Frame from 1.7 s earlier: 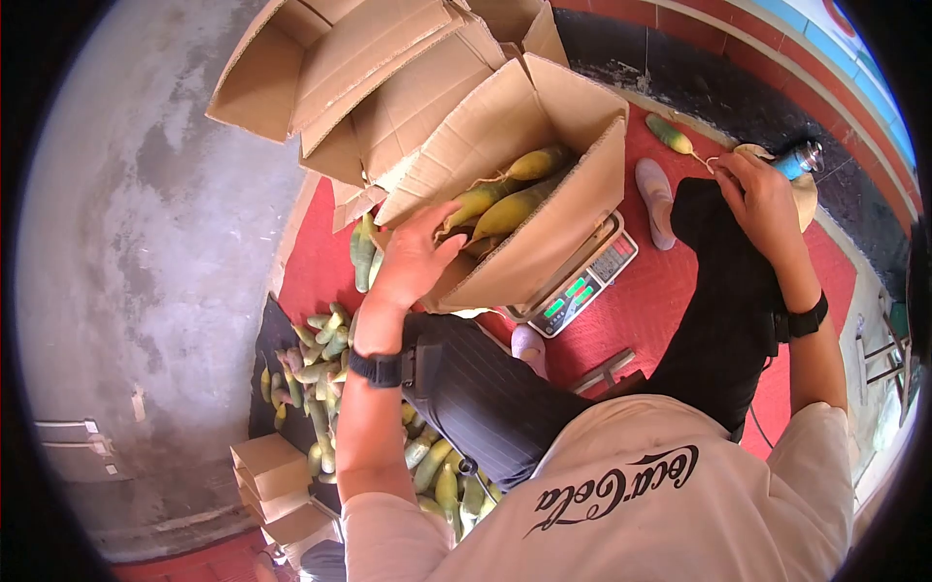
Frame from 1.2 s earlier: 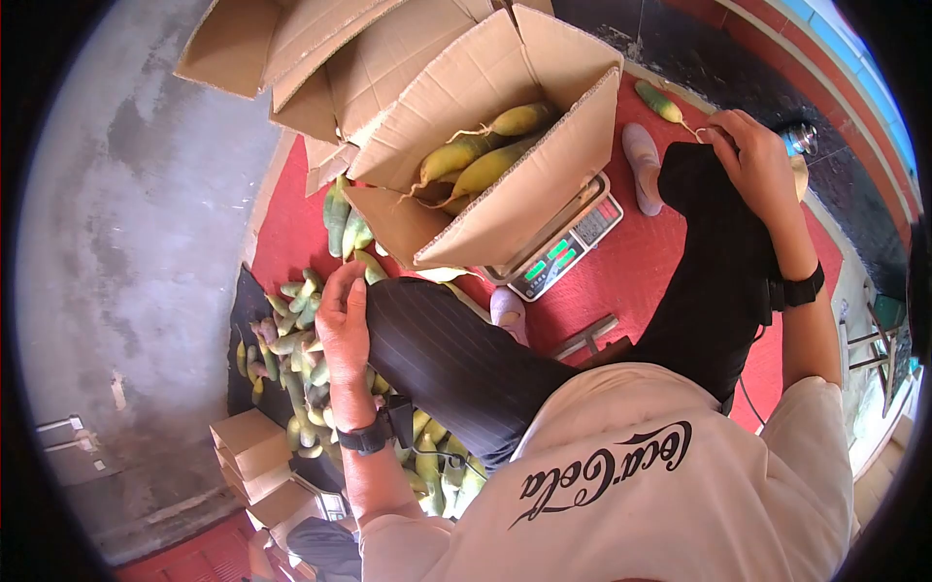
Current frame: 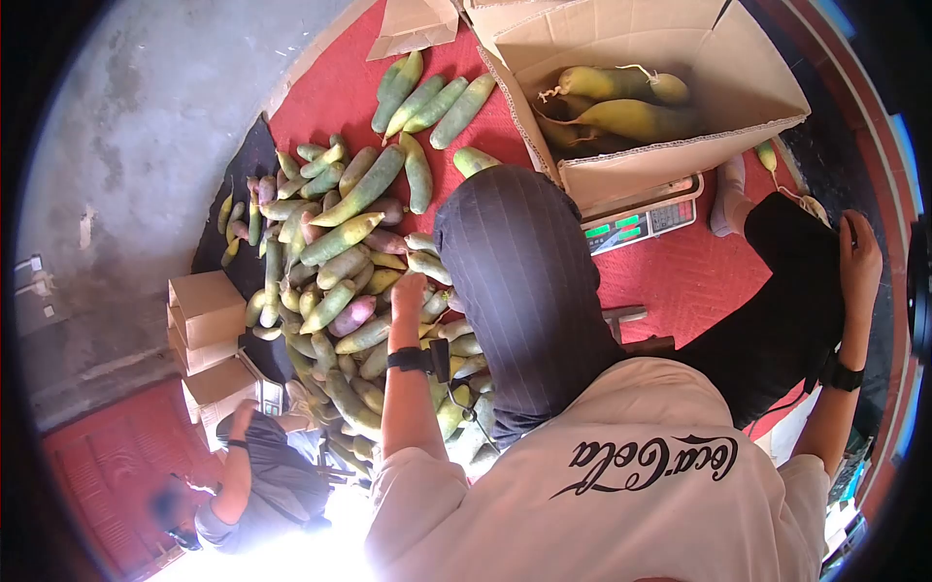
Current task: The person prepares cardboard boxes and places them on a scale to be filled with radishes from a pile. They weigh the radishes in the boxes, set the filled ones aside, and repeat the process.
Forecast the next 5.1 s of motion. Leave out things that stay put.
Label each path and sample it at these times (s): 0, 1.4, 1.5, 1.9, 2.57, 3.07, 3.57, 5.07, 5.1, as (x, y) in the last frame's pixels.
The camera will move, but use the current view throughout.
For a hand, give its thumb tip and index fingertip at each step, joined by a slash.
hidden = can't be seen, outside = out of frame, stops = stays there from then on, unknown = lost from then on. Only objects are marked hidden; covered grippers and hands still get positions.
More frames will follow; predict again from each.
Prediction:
short brownish-green radish: hidden (446, 287) (438, 281) (388, 245) hidden hidden hidden hidden hidden
left hand: (420, 283)/(422, 284) (441, 289)/(415, 273) (455, 301)/(436, 283) (382, 264)/(366, 257) (590, 129)/(575, 64) (463, 271)/(456, 246) (467, 291)/(458, 267) unknown
right hand: (848, 221)/(851, 212) (837, 209)/(840, 204) (836, 207)/(839, 203) (840, 214)/(842, 211) (849, 224)/(850, 222) (847, 218)/(848, 215) (836, 206)/(837, 201) unknown

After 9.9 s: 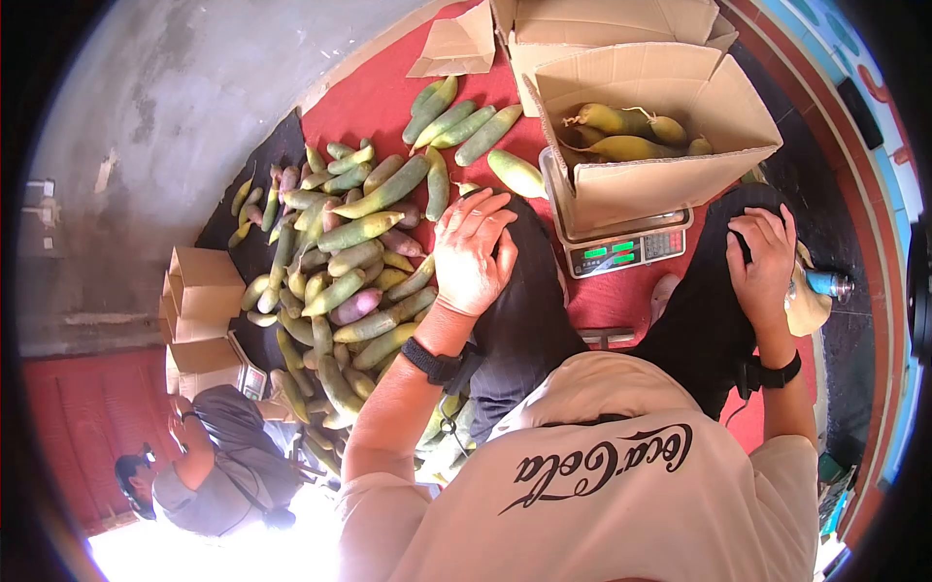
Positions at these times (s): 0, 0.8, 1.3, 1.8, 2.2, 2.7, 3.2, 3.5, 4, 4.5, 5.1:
slender pale green radish: hidden (451, 244) (451, 244) (451, 244) (451, 244) (449, 234) (491, 83) (663, 148) hidden hidden hidden
left hand: (501, 232)/(510, 218) (553, 301)/(551, 295) (429, 260)/(437, 262) (470, 280)/(473, 281) (475, 275)/(478, 275) (446, 246)/(450, 254) (446, 147)/(450, 171) (582, 139)/(586, 126) (527, 159)/(525, 155) (520, 156)/(517, 158) (518, 138)/(523, 149)
right hand: (737, 237)/(738, 228) (763, 258)/(761, 249) (775, 265)/(772, 256) (773, 261)/(770, 252) (767, 256)/(766, 249) (763, 252)/(761, 243) (761, 261)/(764, 251) (766, 278)/(771, 270) (775, 277)/(780, 271) (775, 278)/(780, 271) (784, 244)/(790, 235)

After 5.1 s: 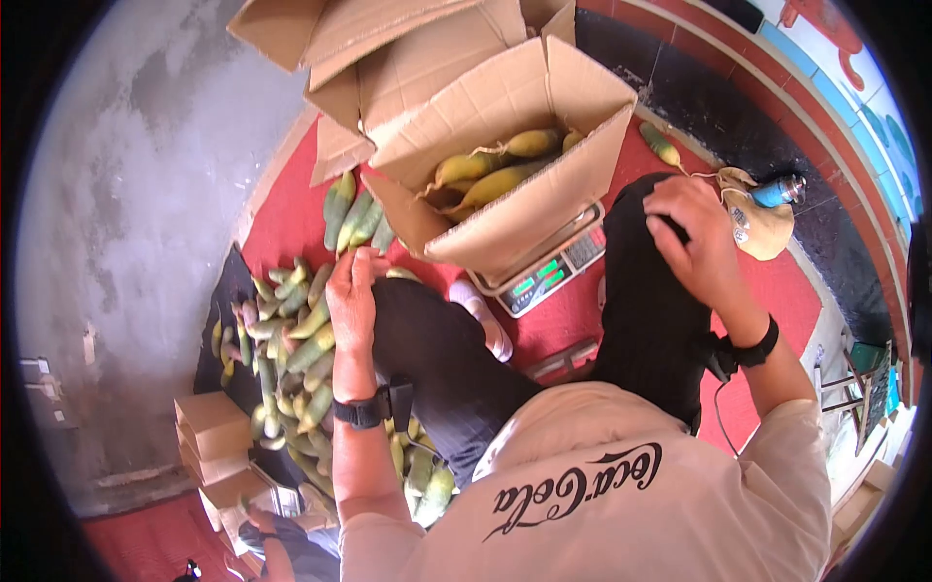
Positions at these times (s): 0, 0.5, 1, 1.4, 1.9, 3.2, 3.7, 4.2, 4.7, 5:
open cardboard box of radishes: (498, 160) (502, 158) (518, 158) (667, 168) (748, 349) (760, 364) (769, 360) (807, 400) stops
short brownish-green radish: (572, 141) (621, 167) (669, 196) (703, 221) (749, 396) (751, 398) (751, 398) hidden hidden hidden
left hand: (360, 250)/(375, 252) (404, 208)/(405, 234) (410, 207)/(415, 218) (577, 134)/(573, 148) (719, 310)/(706, 308) (412, 290)/(400, 287) (396, 299)/(385, 298) (399, 299)/(391, 294) (413, 292)/(398, 292) (399, 300)/(383, 302)
right hand: (658, 216)/(660, 204) (596, 81)/(596, 82) (635, 101)/(629, 97) (769, 211)/(770, 218) (795, 410)/(797, 414) (663, 244)/(664, 240) (682, 298)/(687, 293) (731, 324)/(724, 323) (728, 221)/(726, 221) (621, 71)/(620, 71)

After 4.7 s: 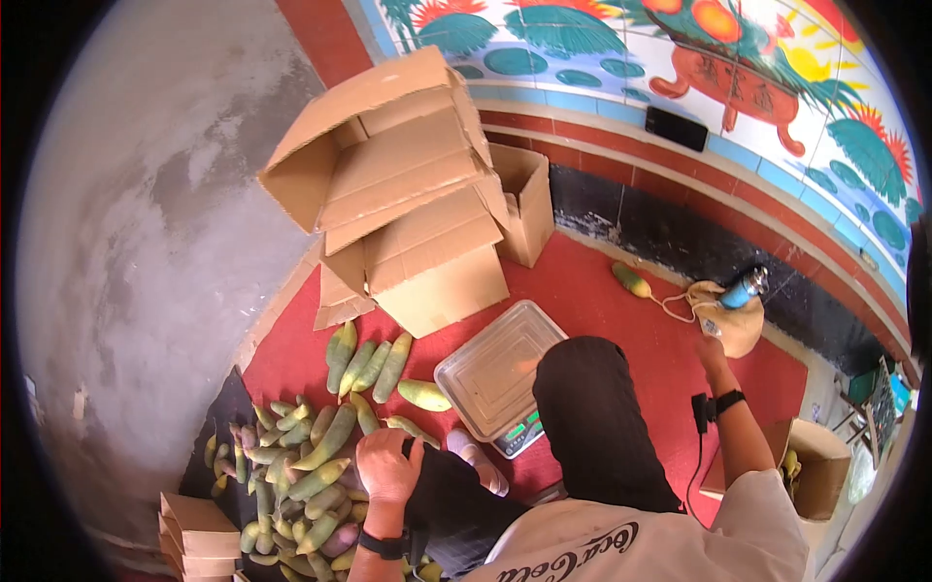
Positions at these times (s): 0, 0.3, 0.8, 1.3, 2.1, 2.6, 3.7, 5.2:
empty cardboard box with long flaps: (376, 145) (376, 145) (381, 146) (382, 147) (358, 156) (342, 247) (239, 424) (246, 357)
empty open cardboard box: (415, 240) (415, 240) (415, 240) (415, 240) (415, 240) hidden (401, 206) (485, 351)
left hand: (420, 442)/(407, 442) (408, 448)/(395, 450) (392, 453)/(382, 453) unknown
right hand: (695, 339)/(694, 339) (584, 240)/(584, 238) (504, 178)/(516, 160) (465, 112)/(479, 97) (481, 94)/(486, 85) (521, 183)/(515, 172) (455, 187)/(444, 172) (516, 268)/(530, 260)

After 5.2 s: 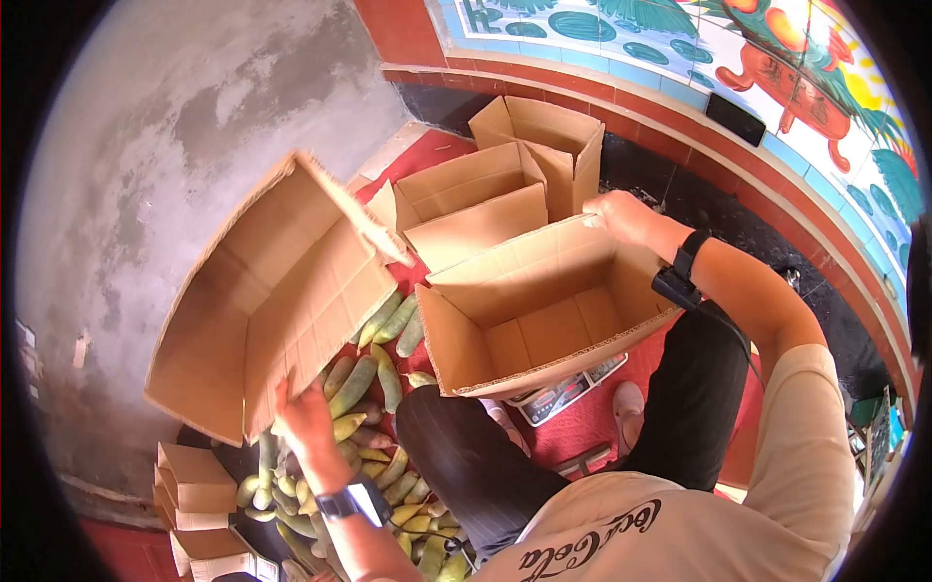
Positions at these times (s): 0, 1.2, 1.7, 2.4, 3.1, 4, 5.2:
empty cardboard box with long flaps: (269, 298) (432, 152) (466, 101) (489, 178) stops
empty open cardboard box: (542, 308) (546, 273) (546, 273) (553, 302) (536, 293) (544, 305) (535, 296)
left hand: (280, 376)/(283, 359) (397, 205)/(399, 194) (424, 215)/(413, 217) (450, 335)/(457, 341) (438, 338)/(447, 340) (456, 353)/(463, 360) (433, 495)/(428, 494)
right hand: (586, 226)/(600, 219) (564, 100)/(539, 109) (582, 91)/(582, 82) (630, 193)/(624, 177) (635, 207)/(608, 175) (644, 232)/(618, 196) (677, 295)/(673, 291)

